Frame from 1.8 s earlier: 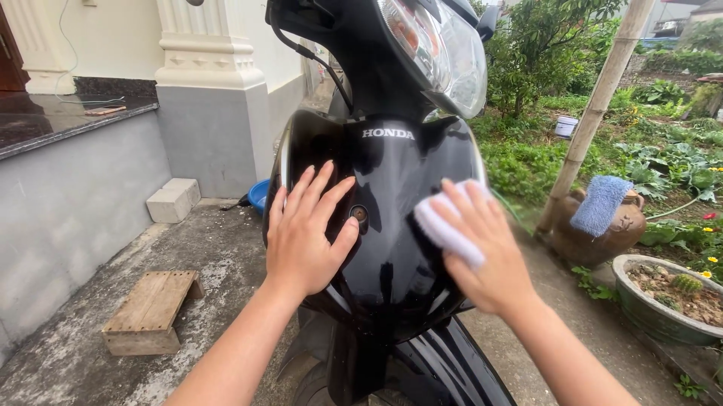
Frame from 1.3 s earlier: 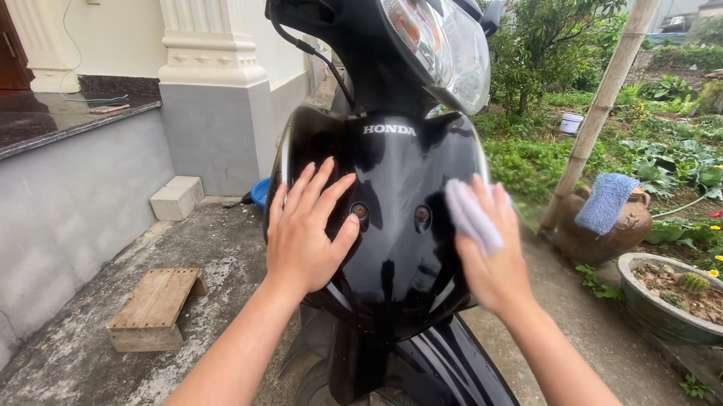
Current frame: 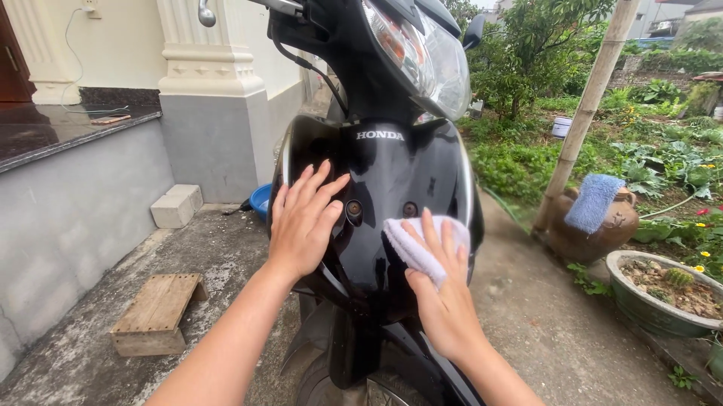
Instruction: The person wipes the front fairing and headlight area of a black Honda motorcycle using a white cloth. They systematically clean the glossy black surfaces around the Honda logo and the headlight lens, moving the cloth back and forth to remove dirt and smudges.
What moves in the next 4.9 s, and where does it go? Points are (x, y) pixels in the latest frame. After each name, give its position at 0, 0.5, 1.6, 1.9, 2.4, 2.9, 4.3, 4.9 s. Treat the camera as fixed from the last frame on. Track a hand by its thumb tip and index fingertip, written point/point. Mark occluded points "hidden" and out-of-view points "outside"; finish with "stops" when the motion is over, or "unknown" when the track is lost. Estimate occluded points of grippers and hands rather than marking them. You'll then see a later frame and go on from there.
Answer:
white cleaning cloth: (425, 246) (355, 259) (366, 277) (324, 176) (346, 228) (377, 302) (345, 276) (294, 179)
left hand: (334, 198)/(348, 177) (385, 264)/(378, 229) (396, 304)/(417, 259) (363, 196)/(363, 157) (381, 276)/(393, 220) (401, 322)/(427, 287) (372, 297)/(390, 246) (315, 195)/(310, 165)
right hand: (418, 269)/(407, 217) (394, 240)/(385, 199) (434, 203)/(425, 174) (432, 205)/(423, 174) (431, 204)/(426, 174) (439, 203)/(428, 175) (441, 196)/(435, 168) (417, 203)/(423, 167)

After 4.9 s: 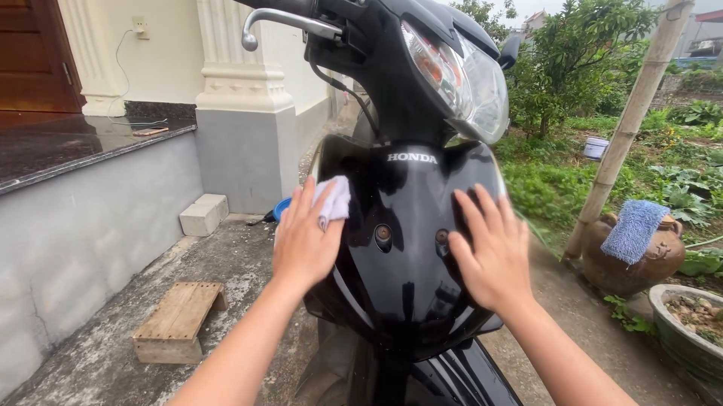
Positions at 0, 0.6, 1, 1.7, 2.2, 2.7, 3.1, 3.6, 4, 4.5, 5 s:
white cleaning cloth: (325, 201) (311, 235) (321, 231) (379, 305) (363, 258) (337, 186) (347, 181) (348, 202) (343, 203) (351, 227) (362, 280)
left hand: (346, 218)/(342, 186) (331, 252)/(305, 221) (350, 239)/(339, 200) (390, 335)/(431, 289) (385, 282)/(397, 233) (350, 204)/(347, 177) (371, 202)/(371, 167) (387, 231)/(385, 183) (381, 227)/(378, 182) (389, 267)/(393, 213) (388, 310)/(397, 254)

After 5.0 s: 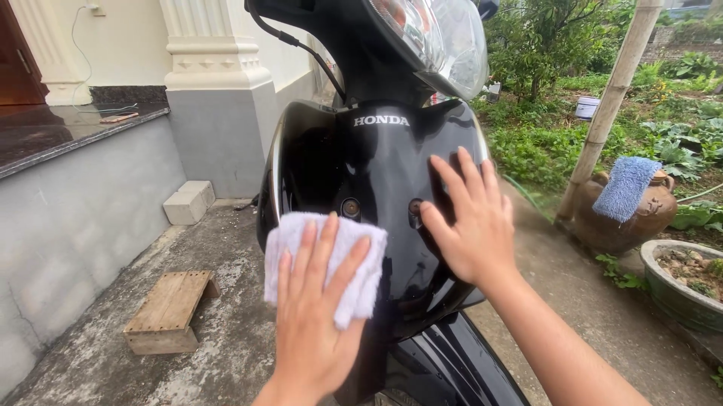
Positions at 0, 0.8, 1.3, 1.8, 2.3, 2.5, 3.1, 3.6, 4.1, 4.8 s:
white cleaning cloth: (324, 264) (304, 197) (313, 232) (326, 305) (380, 332) (312, 218) (362, 271) (360, 288) (363, 287) (313, 175)
left hand: (356, 294)/(361, 232) (347, 224)/(334, 169) (355, 267)/(347, 205) (360, 307)/(342, 254) (422, 369)/(427, 309) (364, 258)/(359, 199) (395, 306)/(413, 257) (385, 314)/(410, 270) (382, 320)/(413, 285) (338, 206)/(348, 163)
right hand: (422, 204)/(433, 158) (423, 203)/(433, 158) (423, 204)/(434, 158) (422, 201)/(432, 157) (425, 203)/(435, 159) (430, 199)/(435, 157) (443, 196)/(435, 160) stops

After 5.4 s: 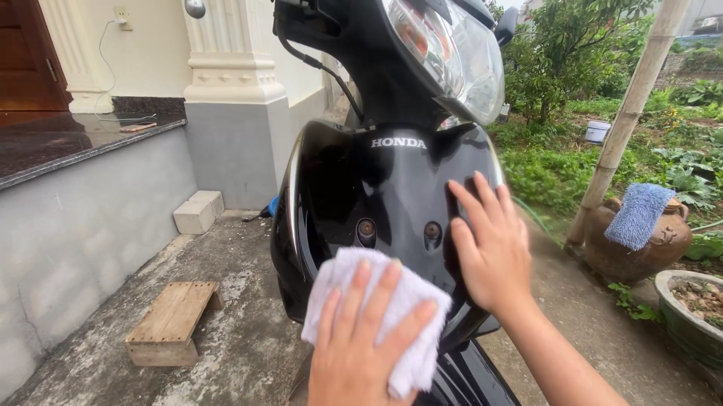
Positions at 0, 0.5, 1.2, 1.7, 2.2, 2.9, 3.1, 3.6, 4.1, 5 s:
white cleaning cloth: (376, 316) (386, 321) (322, 190) (315, 193) (306, 195) (342, 294) (314, 232) (348, 287) (366, 312) (330, 223)
left hand: (409, 335)/(418, 281) (411, 351)/(443, 324) (344, 225)/(344, 180) (350, 221)/(341, 177) (341, 214)/(325, 173) (378, 313)/(365, 243) (330, 260)/(323, 211) (390, 337)/(383, 269) (405, 359)/(391, 282) (362, 261)/(364, 207)

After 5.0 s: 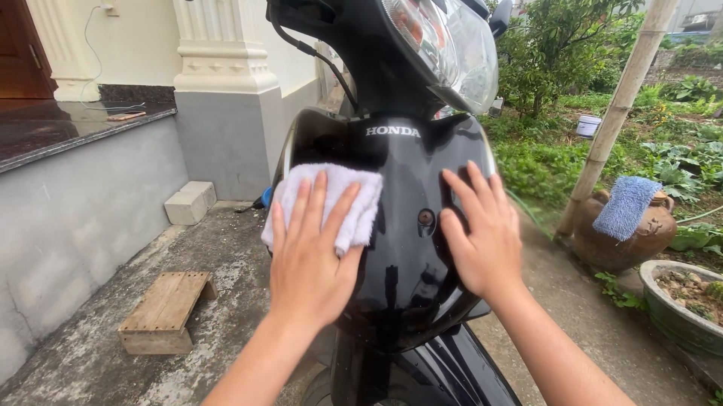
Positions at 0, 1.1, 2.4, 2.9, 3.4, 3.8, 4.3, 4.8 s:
white cleaning cloth: (325, 209) (372, 308) (218, 274) (251, 268) (347, 285) (340, 187) (329, 179) (322, 146)
left hand: (357, 246)/(359, 193) (388, 340)/(411, 289) (189, 248)/(203, 230) (297, 291)/(286, 251) (382, 308)/(376, 241) (390, 235)/(392, 174) (373, 231)/(369, 154) (369, 182)/(358, 120)
right hand: (444, 213)/(443, 176) (446, 212)/(446, 173) (443, 207)/(442, 170) (443, 210)/(443, 174) (445, 213)/(446, 175) (440, 212)/(441, 172) (446, 177)/(463, 151) (448, 183)/(470, 148)

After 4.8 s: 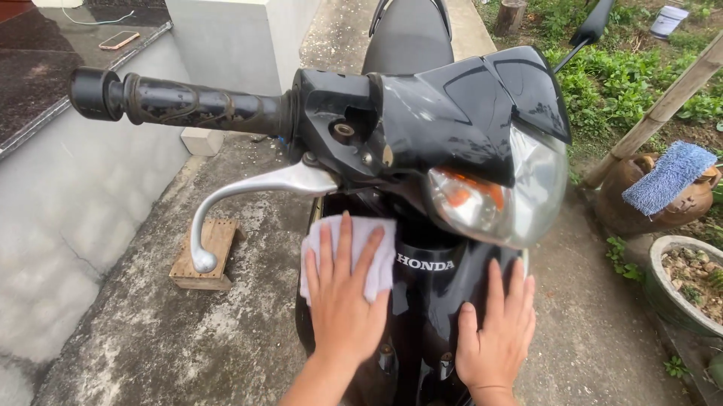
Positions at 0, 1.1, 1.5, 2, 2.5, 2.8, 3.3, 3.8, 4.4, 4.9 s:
white cleaning cloth: (348, 258) (361, 340) (344, 243) (340, 220) (328, 250) (344, 369) (395, 366) (390, 378) (508, 391) (502, 291)
left hand: (391, 296)/(385, 234) (410, 361)/(376, 303) (377, 267)/(364, 217) (356, 245)/(345, 204) (334, 274)/(328, 234) (374, 371)/(344, 335) (427, 378)/(441, 358) outside/(433, 350) outside/(515, 386) (356, 278)/(333, 243)
right hand: (466, 303)/(496, 261) (470, 304)/(501, 261) (468, 305)/(498, 262) (466, 305)/(496, 262) (465, 303)/(494, 261) (466, 301)/(496, 260) (465, 303)/(495, 259) (468, 305)/(495, 261) (538, 376)/(484, 360) (463, 290)/(491, 252)

